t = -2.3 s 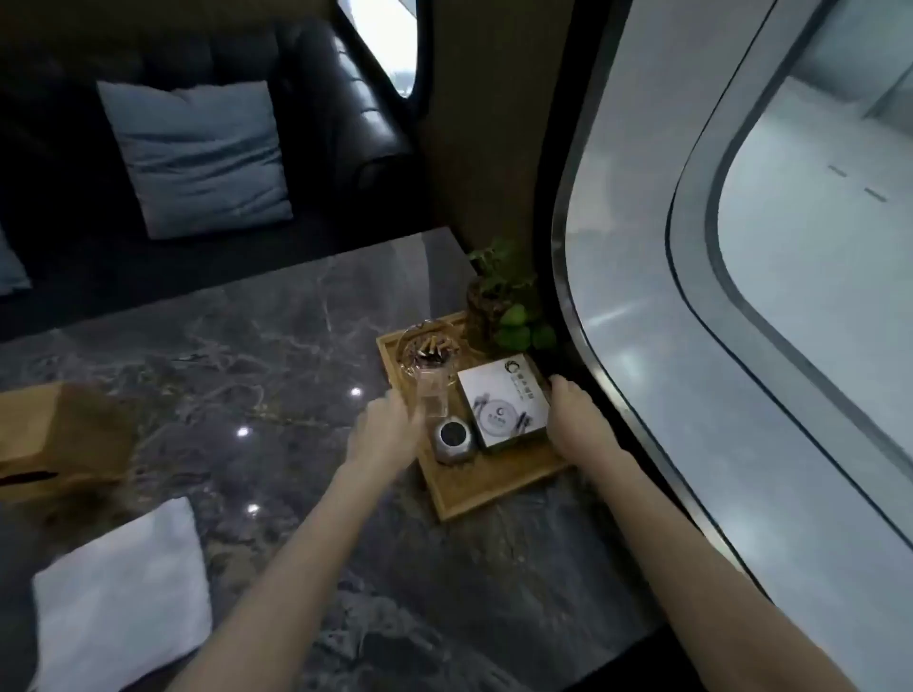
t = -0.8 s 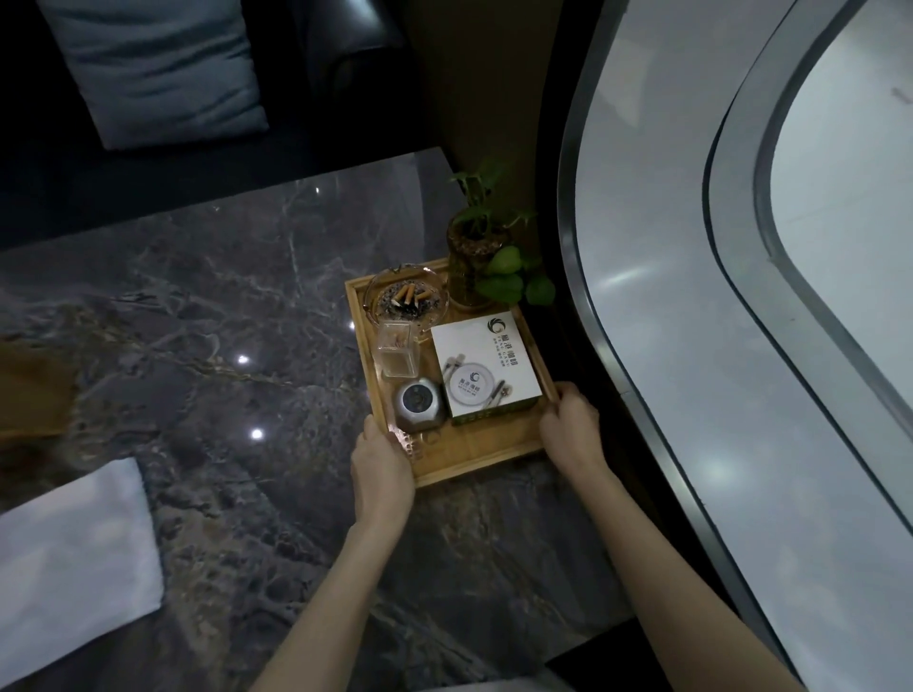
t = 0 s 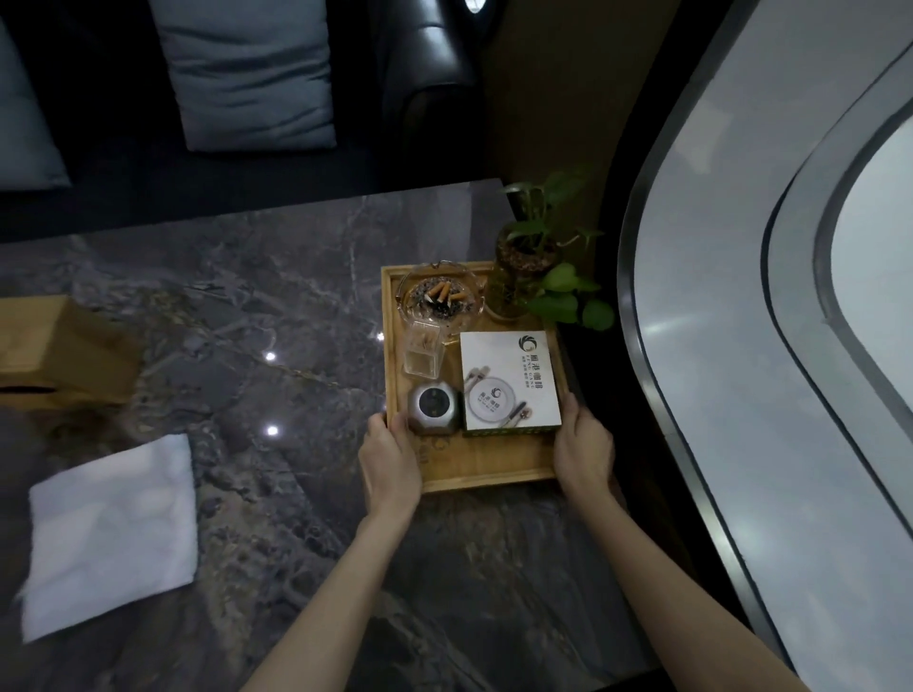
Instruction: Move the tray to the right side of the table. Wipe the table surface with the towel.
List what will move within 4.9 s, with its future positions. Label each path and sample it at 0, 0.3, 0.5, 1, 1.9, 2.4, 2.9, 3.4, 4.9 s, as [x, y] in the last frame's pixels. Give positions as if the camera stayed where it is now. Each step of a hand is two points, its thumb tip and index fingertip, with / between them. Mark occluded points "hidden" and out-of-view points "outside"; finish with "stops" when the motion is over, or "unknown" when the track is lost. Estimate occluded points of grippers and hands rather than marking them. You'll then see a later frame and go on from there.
wooden tray with plant and small items: [475, 374] [416, 359] [363, 368] [287, 395] [292, 404] stops
white towel: [111, 531] [111, 531] [111, 531] [111, 531] [111, 531] [111, 531] [111, 531] [111, 530] [411, 456]
left hand: [392, 411]/[402, 422] [326, 406]/[340, 418] [268, 415]/[282, 428] [192, 446]/[211, 459] [193, 457]/[201, 467] [193, 467]/[204, 469] [42, 491]/[56, 514] [89, 560]/[33, 543] [368, 433]/[385, 406]
right hand: [572, 395]/[555, 416] [523, 377]/[511, 393] [466, 382]/[454, 409] [389, 406]/[389, 435] [373, 412]/[393, 431] [369, 418]/[391, 432] [180, 404]/[209, 426] [153, 482]/[150, 434] [478, 414]/[434, 414]

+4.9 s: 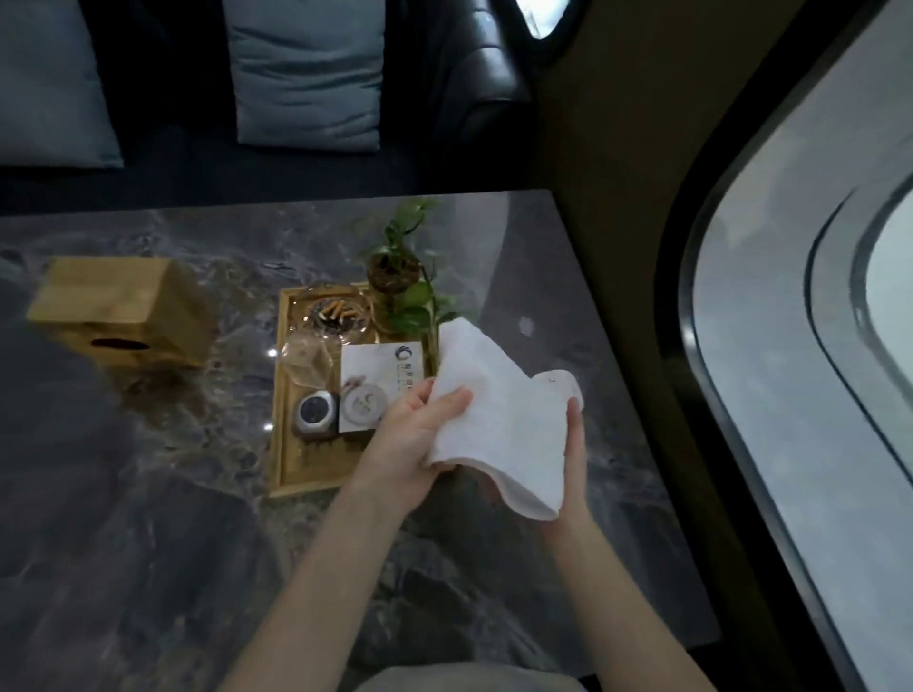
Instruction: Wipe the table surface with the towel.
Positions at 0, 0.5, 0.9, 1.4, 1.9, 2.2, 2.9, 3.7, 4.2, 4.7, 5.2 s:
white towel: [499, 421] [589, 381] [625, 262] [554, 324] [563, 288] [548, 290] [568, 298] [541, 310] [535, 365] [333, 447] [131, 461]
left hand: [477, 391]/[479, 374] [503, 385]/[502, 385] [505, 375]/[486, 346] [497, 383]/[481, 363] [496, 381]/[482, 365] [497, 382]/[480, 366] [494, 383]/[480, 378] [504, 372]/[483, 342] [479, 339]/[497, 343] [288, 416]/[319, 395] [71, 447]/[115, 421]
right hand: [560, 389]/[509, 391] [621, 344]/[581, 350] [606, 264]/[596, 277] [504, 346]/[500, 315] [521, 309]/[527, 274] [504, 303]/[505, 275] [538, 323]/[545, 289] [546, 294]/[525, 311] [565, 338]/[524, 330] [391, 397]/[362, 401] [212, 418]/[205, 413]

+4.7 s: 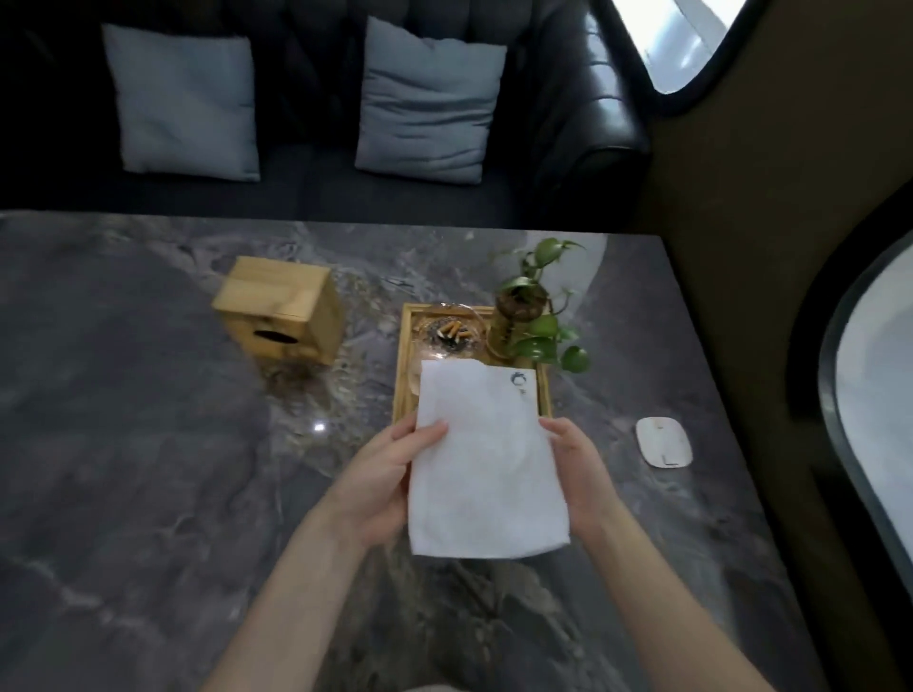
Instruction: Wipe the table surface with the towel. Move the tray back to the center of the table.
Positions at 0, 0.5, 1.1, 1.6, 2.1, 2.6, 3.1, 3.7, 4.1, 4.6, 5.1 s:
wooden tray with plant and small items: [471, 354] [471, 354] [471, 354] [471, 354] [471, 354] [471, 354] [471, 354] [476, 396] [475, 396] [485, 389] [593, 369]
white towel: [485, 461] [308, 445] [308, 468] stops
left hand: [451, 426]/[472, 410] [254, 422]/[278, 405] [277, 468]/[261, 419] [271, 501]/[264, 459] [349, 445]/[344, 460] [405, 426]/[391, 395] [402, 443]/[389, 421] [398, 426]/[398, 415] [398, 412]/[406, 431] [409, 409]/[414, 433] [511, 392]/[517, 414]
right hand: [531, 422]/[495, 421] [358, 415]/[348, 410] [337, 462]/[364, 427] [349, 502]/[368, 470] [423, 427]/[419, 426] [547, 444]/[560, 423] [541, 455]/[556, 429] [546, 455]/[545, 421] [560, 416]/[542, 440] [578, 407]/[563, 437] [696, 392]/[675, 413]

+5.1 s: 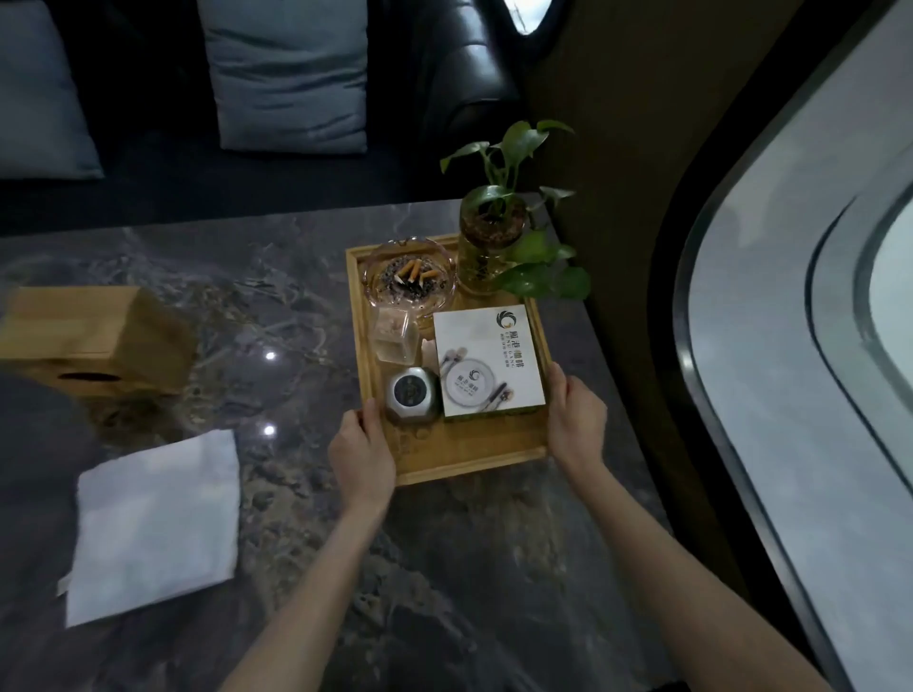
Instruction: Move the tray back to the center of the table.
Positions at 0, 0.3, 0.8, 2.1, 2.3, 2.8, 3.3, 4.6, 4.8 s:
wooden tray with plant and small items: [452, 357] [513, 355] [538, 382] [543, 393] [544, 395] [559, 388] [559, 388] [559, 388] [555, 357]
left hand: [366, 397]/[381, 418] [432, 392]/[445, 416] [459, 420]/[470, 445] [464, 430]/[455, 442] [473, 433]/[460, 444] [520, 529]/[477, 481] [534, 534]/[479, 475] [530, 477]/[490, 430] [507, 458]/[486, 417]
right hand: [560, 362]/[549, 384] [616, 363]/[601, 384] [625, 393]/[614, 413] [629, 431]/[621, 431] [634, 444]/[617, 430] [608, 522]/[614, 464] [600, 508]/[624, 456] [594, 457]/[616, 410] [599, 451]/[598, 420]

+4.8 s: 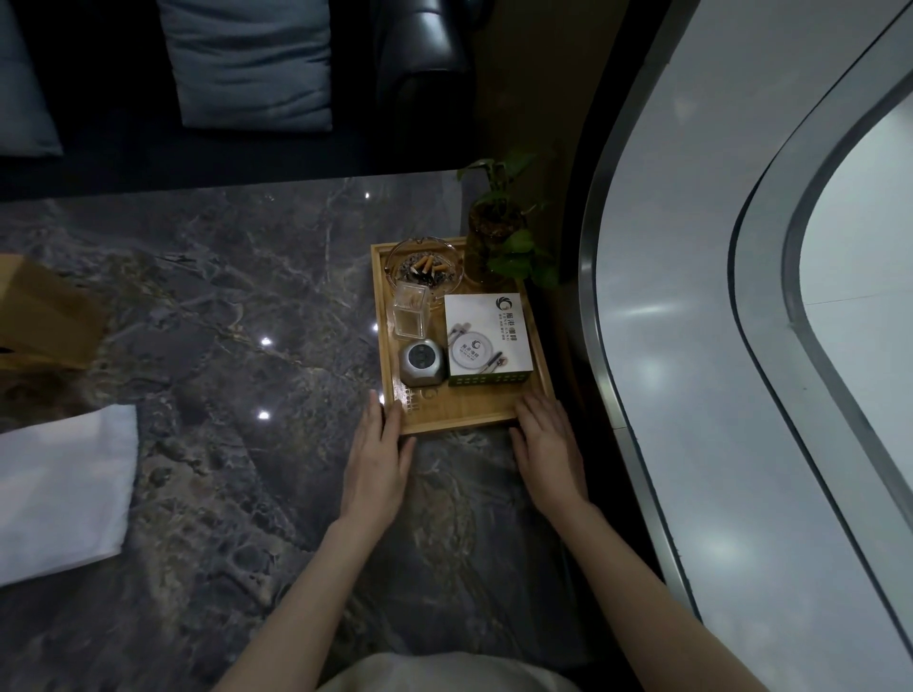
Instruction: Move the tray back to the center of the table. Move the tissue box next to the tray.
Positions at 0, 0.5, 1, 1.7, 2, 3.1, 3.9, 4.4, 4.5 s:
wooden tissue box: [44, 314] [44, 314] [44, 314] [44, 314] [44, 314] [44, 314] [68, 321] [75, 310] [81, 302]
left hand: [413, 438]/[396, 396] [414, 434]/[398, 391] [422, 440]/[406, 393] [426, 430]/[409, 386] [427, 431]/[408, 387] [30, 328]/[57, 332] outside outside outside
right hand: [516, 433]/[516, 402] [518, 428]/[513, 411] [533, 450]/[528, 410] [522, 425]/[530, 391] [520, 424]/[529, 392] [157, 291]/[169, 297] outside/[39, 255] outside/[10, 250] outside/[9, 245]

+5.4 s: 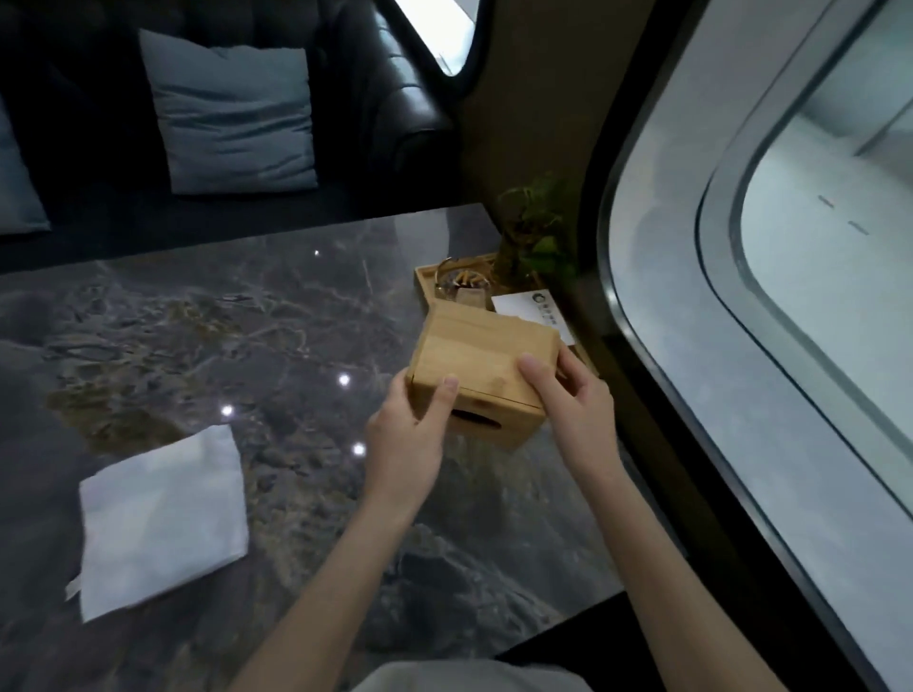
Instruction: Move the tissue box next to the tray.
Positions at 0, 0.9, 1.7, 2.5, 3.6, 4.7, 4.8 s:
wooden tissue box: [482, 371] [549, 446] [553, 443] [551, 458] [565, 461] [579, 447] [579, 447]
left hand: [447, 371]/[438, 364] [542, 451]/[524, 433] [541, 449]/[516, 422] [548, 430]/[531, 406] [555, 428]/[537, 431] [558, 468]/[540, 421] [557, 469]/[540, 422]
right hand: [519, 357]/[531, 330] [599, 446]/[610, 422] [579, 492]/[631, 410] [603, 443]/[613, 413] [623, 427]/[602, 430] [570, 482]/[597, 457] [571, 481]/[597, 456]

